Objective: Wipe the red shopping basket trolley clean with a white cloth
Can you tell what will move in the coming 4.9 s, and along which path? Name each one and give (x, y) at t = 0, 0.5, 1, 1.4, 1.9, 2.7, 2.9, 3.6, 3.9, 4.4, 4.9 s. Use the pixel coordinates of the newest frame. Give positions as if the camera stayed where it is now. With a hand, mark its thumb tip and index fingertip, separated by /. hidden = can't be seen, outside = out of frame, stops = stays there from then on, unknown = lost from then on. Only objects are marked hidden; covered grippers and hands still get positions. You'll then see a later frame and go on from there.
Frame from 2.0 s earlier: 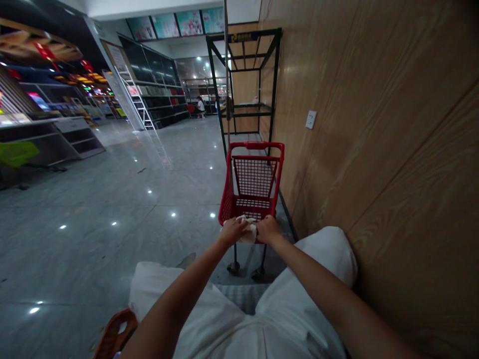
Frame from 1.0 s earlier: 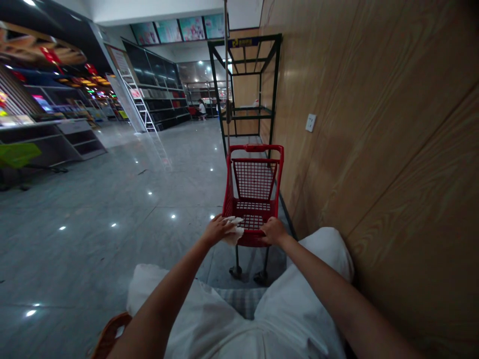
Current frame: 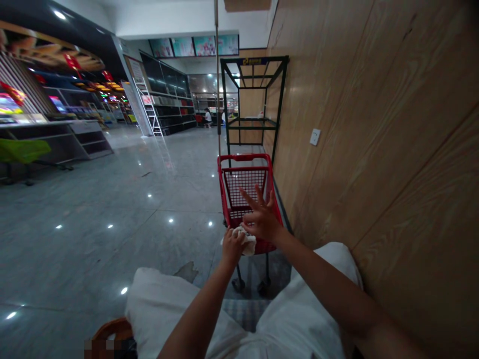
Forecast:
red shopping basket trolley: (249, 204) (248, 205) (251, 204) (246, 192) (242, 184) stops
white cloth: (245, 241) (245, 241) (248, 239) (244, 217) (243, 209) (227, 210) (225, 209) (222, 206) (232, 210) (230, 211) (234, 212)
left hand: (247, 240)/(247, 235) (247, 240)/(248, 233) (248, 238)/(251, 228) (238, 218)/(243, 211) (245, 214)/(246, 205) (246, 211)/(245, 209) (243, 211)/(243, 208) (232, 212)/(234, 207) (243, 215)/(244, 208) (244, 212)/(245, 210) (238, 212)/(237, 210)
right hand: (242, 223)/(247, 225) (265, 230)/(265, 233) (268, 229)/(270, 233) (252, 220)/(257, 222) (249, 212)/(247, 210) (249, 210)/(244, 200) (248, 210)/(245, 206) (245, 212)/(244, 212) stops

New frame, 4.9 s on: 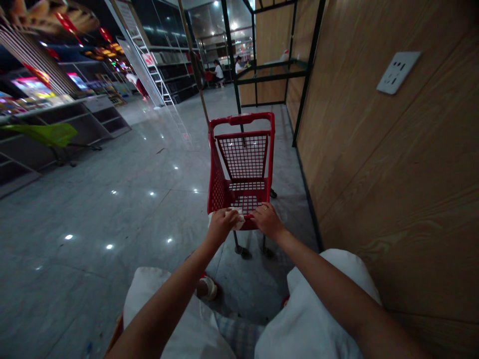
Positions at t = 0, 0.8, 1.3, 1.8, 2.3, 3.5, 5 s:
red shopping basket trolley: (242, 175) (241, 174) (242, 175) (242, 176) (243, 176) (245, 177) (233, 188)
white cloth: (234, 217) (226, 215) (221, 217) (225, 216) (232, 220) (242, 218) (243, 211)
left hand: (239, 219)/(239, 213) (246, 226)/(245, 212) (232, 220)/(233, 213) (235, 223)/(235, 217) (233, 225)/(235, 218) (248, 223)/(245, 216) (245, 217)/(249, 207)
right hand: (251, 217)/(250, 217) (250, 216)/(250, 216) (251, 218)/(251, 217) (254, 218)/(253, 218) (255, 219)/(255, 220) (259, 211)/(256, 213) (268, 219)/(271, 219)

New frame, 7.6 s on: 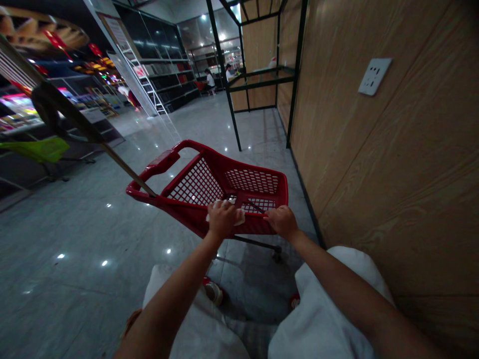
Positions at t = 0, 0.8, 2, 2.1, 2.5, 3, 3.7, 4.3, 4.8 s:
red shopping basket trolley: (220, 194) (214, 197) (209, 220) (208, 223) (207, 226) (207, 226) (209, 226) (205, 230) (203, 231)
white cloth: (232, 215) (238, 212) (201, 239) (189, 236) (236, 251) (214, 252) (194, 249) (171, 246) (238, 250)
left hand: (240, 211)/(235, 212) (251, 216)/(245, 212) (209, 233)/(207, 234) (200, 234)/(200, 234) (258, 265)/(255, 260) (241, 249)/(238, 249) (219, 240)/(216, 241) (187, 243)/(187, 241) (263, 259)/(264, 257)
right hand: (262, 217)/(267, 217) (260, 217)/(263, 218) (259, 249)/(266, 250) (258, 254)/(264, 255) (257, 265)/(262, 260) (258, 264)/(262, 253) (261, 266)/(264, 257) (265, 263)/(267, 255) (262, 259)/(264, 256)

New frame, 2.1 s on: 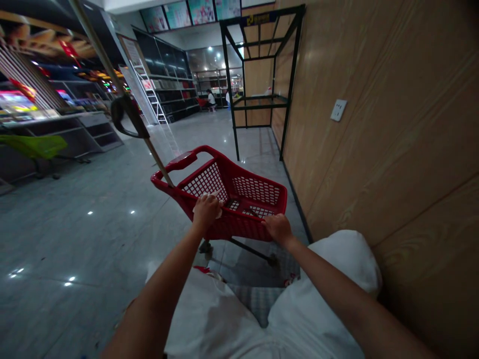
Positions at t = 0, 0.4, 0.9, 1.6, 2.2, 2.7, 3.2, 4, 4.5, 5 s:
red shopping basket trolley: (225, 198) (224, 200) (224, 201) (224, 202) (221, 205) (220, 205) (232, 203) (248, 205) (255, 199) (254, 196)
white cloth: (213, 204) (248, 215) (230, 216) (215, 214) (200, 210) (248, 217) (196, 197) (195, 193) (231, 184) (233, 173)
left hand: (221, 202)/(219, 205) (263, 222)/(261, 222) (251, 213)/(247, 216) (235, 207)/(231, 211) (212, 207)/(211, 208) (266, 221)/(267, 221) (192, 210)/(203, 206) (206, 196)/(205, 199) (222, 188)/(224, 189) (236, 179)/(233, 182)
right hand: (262, 221)/(266, 224) (261, 228)/(265, 226) (261, 229)/(264, 223) (263, 231)/(266, 225) (267, 230)/(268, 225) (265, 225)/(266, 224) (285, 217)/(282, 213) (210, 196)/(218, 200) (260, 199)/(264, 205) (257, 185)/(257, 176)

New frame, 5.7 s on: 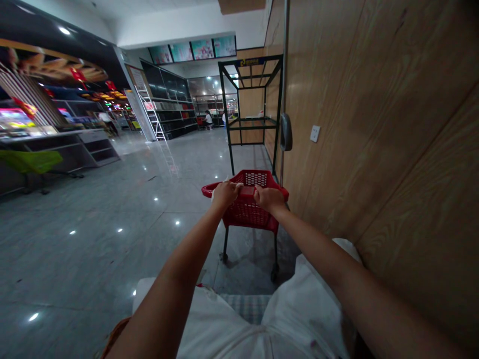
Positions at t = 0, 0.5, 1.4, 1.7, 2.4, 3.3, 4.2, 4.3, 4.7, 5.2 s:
red shopping basket trolley: (249, 203) (249, 204) (249, 204) (248, 204) (247, 203) (245, 203) (240, 200) (238, 202) (239, 205) (238, 207)
white cloth: (225, 187) (225, 190) (242, 190) (222, 187) (224, 188) (225, 195) (245, 192) (249, 193) (249, 200) (240, 201)
left hand: (244, 186)/(240, 189) (238, 182)/(235, 188) (249, 182)/(245, 188) (241, 187)/(237, 191) (244, 192)/(243, 191) (230, 188)/(227, 192) (252, 198)/(252, 202) (258, 199)/(257, 203) (245, 202)/(246, 208) (238, 205)/(243, 210)
right hand: (257, 191)/(258, 187) (255, 192)/(258, 190) (253, 192)/(255, 188) (252, 193)/(254, 190) (252, 195)/(251, 188) (254, 194)/(252, 186) (253, 194)/(249, 198) (257, 193)/(253, 198) (271, 191)/(268, 203) (252, 206)/(258, 210)

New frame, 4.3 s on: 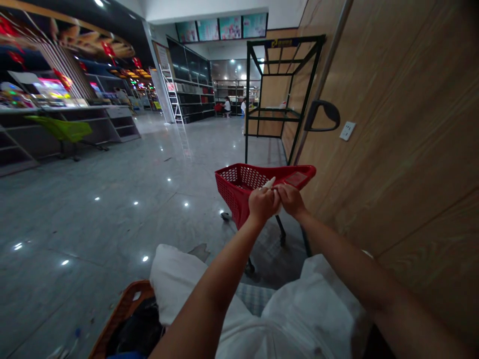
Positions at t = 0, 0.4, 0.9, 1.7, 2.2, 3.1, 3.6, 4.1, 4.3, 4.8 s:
red shopping basket trolley: (254, 192) (255, 196) (254, 197) (253, 204) (250, 202) (246, 204) stops
white cloth: (268, 184) (265, 192) (256, 191) (265, 199) (256, 201) (265, 200) (255, 203) (242, 202) (258, 200) (236, 200)
left hand: (276, 192)/(274, 196) (261, 193)/(261, 200) (253, 195)/(257, 201) (274, 201)/(274, 202) (263, 199)/(262, 204) (276, 204)/(276, 200) (268, 205)/(266, 202) (253, 205)/(250, 203) (276, 206)/(271, 202) (250, 205)/(248, 204)
right hand: (277, 186)/(270, 190) (292, 186)/(286, 198) (269, 199)/(274, 203) (294, 200)/(297, 205) (293, 197)/(296, 202) (292, 195)/(294, 200) stops

